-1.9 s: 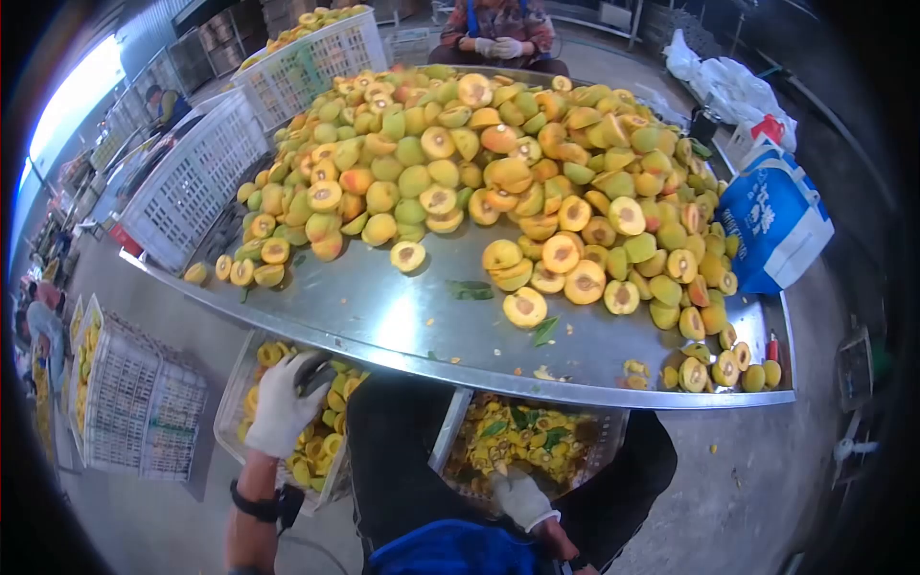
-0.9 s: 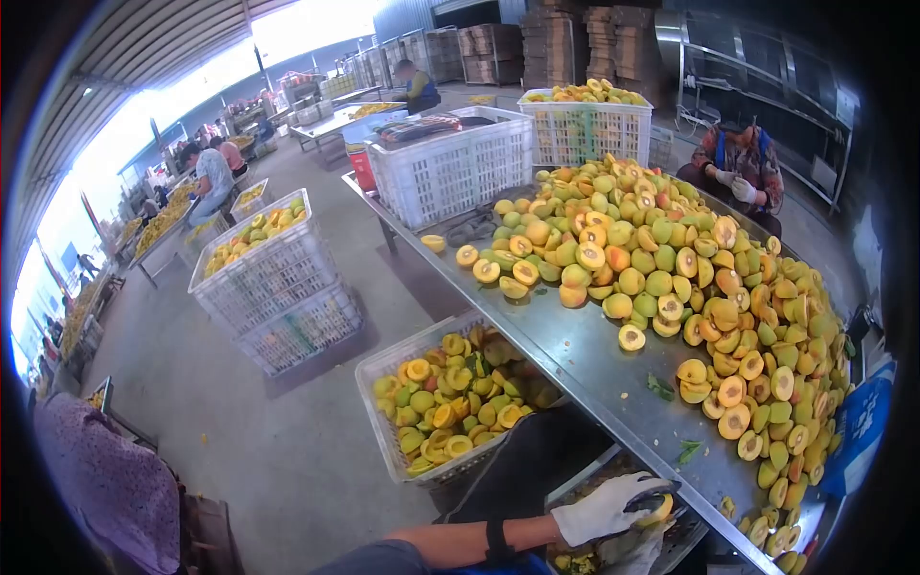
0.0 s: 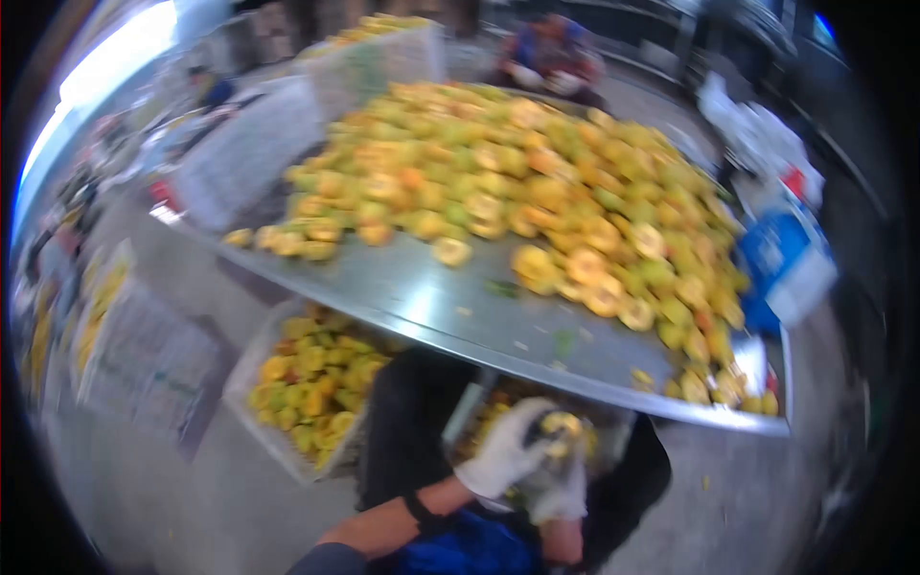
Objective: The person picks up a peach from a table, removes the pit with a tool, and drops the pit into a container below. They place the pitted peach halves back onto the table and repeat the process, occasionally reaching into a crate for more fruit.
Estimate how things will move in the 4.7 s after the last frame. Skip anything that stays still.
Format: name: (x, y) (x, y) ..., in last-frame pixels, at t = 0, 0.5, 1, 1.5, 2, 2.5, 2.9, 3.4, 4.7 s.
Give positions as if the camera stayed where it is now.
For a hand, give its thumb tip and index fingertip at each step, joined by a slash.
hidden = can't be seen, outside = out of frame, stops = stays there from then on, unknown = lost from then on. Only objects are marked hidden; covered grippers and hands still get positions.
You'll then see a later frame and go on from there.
small pitting knife: hidden (552, 433) (534, 434) (531, 444) (529, 446) (534, 445) (518, 458) (534, 450) (537, 425)
yellow peach half: (561, 428) (535, 417) (538, 416) (542, 431) (540, 429) (552, 431) (503, 414) hidden hidden
yellow peach half: (530, 262) (530, 262) (530, 262) (530, 262) (530, 262) (530, 262) (530, 262) (530, 262) (540, 403)
left hand: (553, 443)/(551, 406) (520, 400)/(533, 396) (529, 403)/(538, 397) (552, 415)/(556, 420) (540, 412)/(550, 414) (552, 418)/(562, 417) (469, 377)/(492, 390) (526, 265)/(524, 232) (542, 393)/(544, 380)
right hand: (581, 439)/(554, 429) (547, 444)/(547, 444) (528, 446)/(524, 444) (526, 456)/(506, 470) (525, 456)/(508, 468) (527, 463)/(513, 479) (522, 480)/(511, 490) (529, 462)/(522, 471) (525, 437)/(507, 445)

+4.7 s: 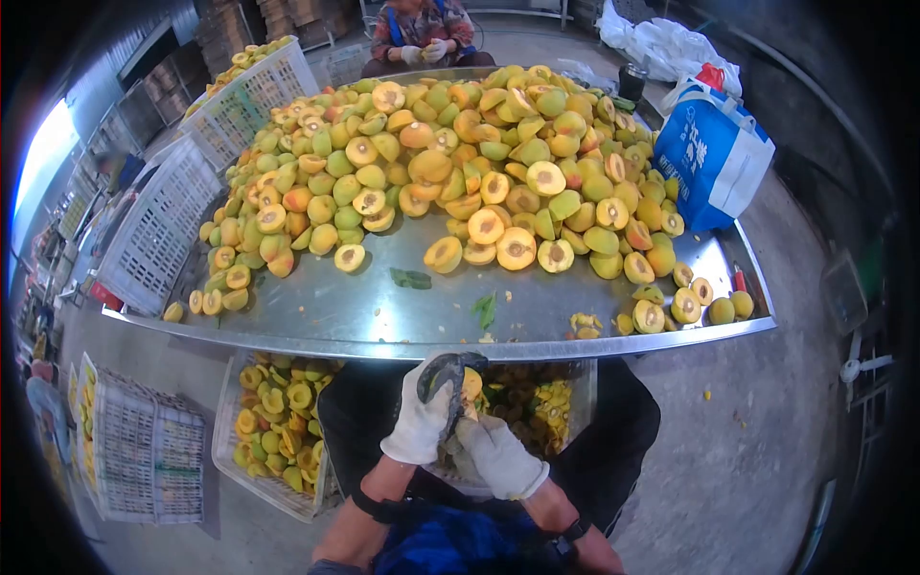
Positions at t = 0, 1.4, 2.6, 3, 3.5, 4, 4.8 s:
small pitting knife: (470, 410) (467, 428) (509, 430) (518, 412) (498, 432) (482, 432) (483, 428)
yellow peach half: (469, 385) (478, 415) hidden hidden hidden hidden hidden
yellow-orange peach half: (443, 254) (443, 254) (449, 249) (456, 340) (469, 410) stops
left hand: (453, 380)/(461, 362) (457, 399)/(490, 389) (459, 259)/(444, 234) (457, 337)/(456, 313) (441, 403)/(464, 384) (464, 399)/(477, 395) (446, 387)/(457, 381)
right hand: (460, 426)/(447, 438) (483, 436)/(466, 472) (509, 442)/(494, 461) (513, 433)/(496, 444) (494, 449)/(491, 446) (478, 450)/(479, 445) (479, 445)/(477, 443)

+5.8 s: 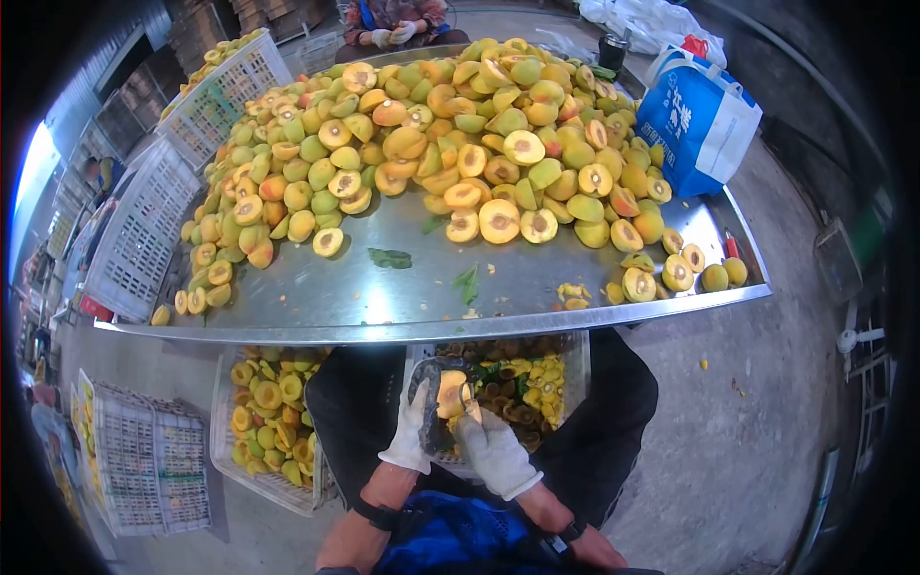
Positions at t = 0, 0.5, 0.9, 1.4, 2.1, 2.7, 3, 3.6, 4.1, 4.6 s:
small pitting knife: (470, 405) (467, 405) (465, 419) (457, 427) (452, 431) (481, 406) (470, 404) (437, 382) (441, 385) (446, 379)
yellow-orange peach half: (451, 392) (451, 388) (454, 397) (460, 400) (458, 404) (307, 382) hidden hidden hidden hidden
yellow-green peach half: (328, 241) (328, 241) (328, 241) (328, 241) (328, 241) (328, 241) (327, 240) (389, 346) (434, 364) (439, 361)
left hand: (435, 377)/(447, 367) (452, 386)/(449, 369) (466, 393)/(467, 376) (470, 408)/(480, 393) (465, 417)/(478, 396) (323, 385)/(309, 358) (315, 252)/(301, 236) (369, 333)/(383, 313) (421, 366)/(429, 345) (419, 357)/(435, 344)
right hand: (467, 422)/(461, 417) (460, 422)/(455, 421) (453, 438)/(449, 447) (458, 434)/(456, 458) (458, 435)/(456, 464) (475, 420)/(472, 435) (470, 415)/(465, 435) (429, 409)/(427, 397) (435, 402)/(435, 391) (436, 406)/(437, 385)

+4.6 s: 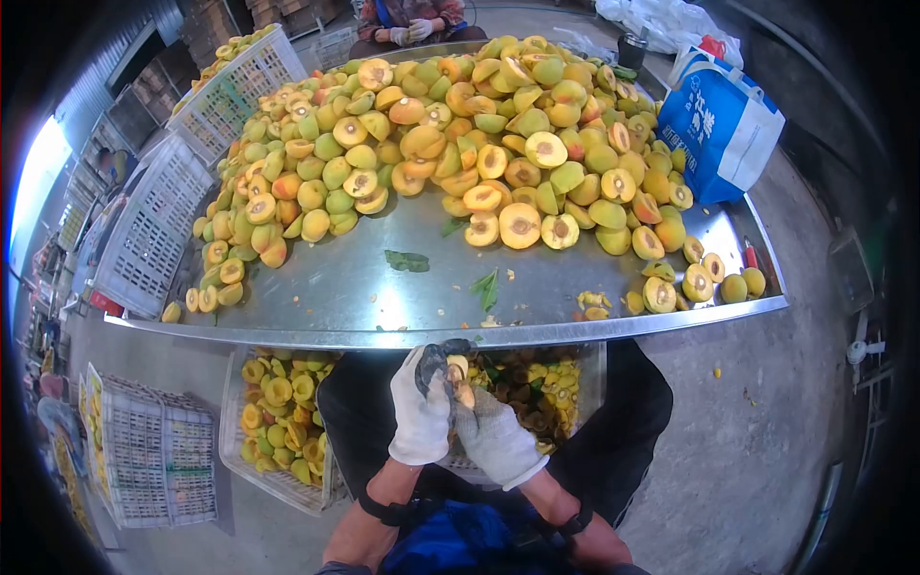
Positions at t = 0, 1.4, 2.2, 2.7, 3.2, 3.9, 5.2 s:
small pitting knife: (463, 390) (466, 411) (477, 416) (535, 416) (528, 410) (496, 395) (494, 391)
yellow-green peach half: (456, 369) (461, 390) (453, 393) hidden hidden hidden hidden
yellow peach half: (482, 229) (482, 229) (482, 229) (482, 229) (485, 232) (479, 376) (488, 374)
left hand: (435, 367)/(453, 354) (460, 380)/(471, 370) (425, 380)/(443, 366) (332, 349)/(328, 312) (491, 235)/(473, 214) (451, 356)/(481, 344) (478, 388)/(466, 353)
right hand: (452, 418)/(453, 395) (456, 429)/(454, 450) (467, 438)/(468, 432) (532, 428)/(538, 427) (525, 423)/(529, 416) (488, 417)/(489, 404) (492, 411)/(486, 404)

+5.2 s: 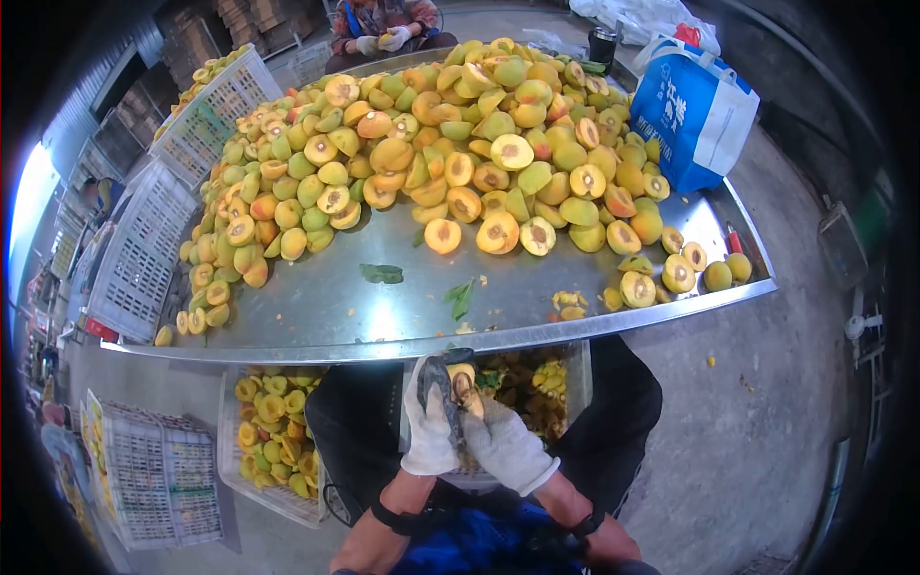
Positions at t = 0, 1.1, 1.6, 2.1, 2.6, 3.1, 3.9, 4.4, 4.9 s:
small pitting knife: (469, 397) (465, 420) (465, 424) (471, 436) (493, 423) (505, 383) (467, 425) (467, 430) (478, 449)
yellow peach half: (460, 381) (465, 402) (470, 403) (340, 385) hidden hidden hidden hidden hidden
orange peach half: (443, 236) (443, 236) (443, 236) (443, 236) (446, 232) (453, 330) (454, 409) (462, 413) (452, 412)
left hand: (451, 395)/(437, 361) (458, 392)/(479, 385) (448, 381)/(475, 384) (333, 375)/(321, 364) (443, 240)/(422, 211) (458, 344)/(450, 303) (452, 399)/(450, 379) (445, 399)/(474, 385) (414, 370)/(452, 381)
right hand: (466, 417)/(462, 410) (462, 437)/(459, 461) (460, 446)/(457, 469) (479, 456)/(487, 456) (492, 436)/(501, 432) (495, 406)/(488, 406) (460, 447)/(462, 433) (468, 447)/(462, 466) (489, 457)/(484, 486)

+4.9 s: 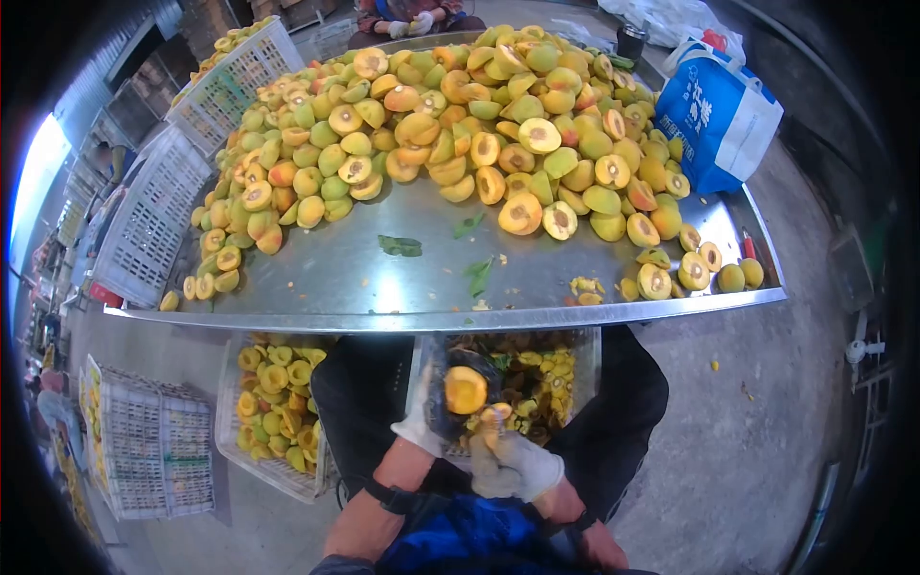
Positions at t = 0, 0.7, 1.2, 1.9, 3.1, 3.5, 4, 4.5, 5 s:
small pitting knife: (490, 428) (531, 396) (545, 357) (502, 382) (489, 406) (491, 405) (499, 406) (512, 403) (526, 364)
large orange peach half: (520, 213) (525, 211) (513, 287) (480, 365) (496, 384) (500, 380) (450, 375) hidden hidden
yellow peach half: (457, 188) (457, 188) (457, 188) (457, 188) (457, 188) (457, 188) (457, 188) (457, 188) (465, 279)
left hand: (428, 345)/(466, 358) (522, 219)/(510, 187) (520, 299)/(511, 251) (478, 364)/(480, 334) (502, 384)/(513, 363) (507, 373)/(513, 356) (409, 349)/(445, 343) (430, 203)/(410, 184) (452, 255)/(455, 236)
right hand: (501, 437)/(493, 467) (526, 409)/(517, 423) (531, 381)/(525, 377) (490, 404)/(488, 392) (483, 423)/(477, 449) (487, 419)/(481, 445) (500, 429)/(493, 448) (507, 412)/(502, 427) (513, 389)/(508, 399)

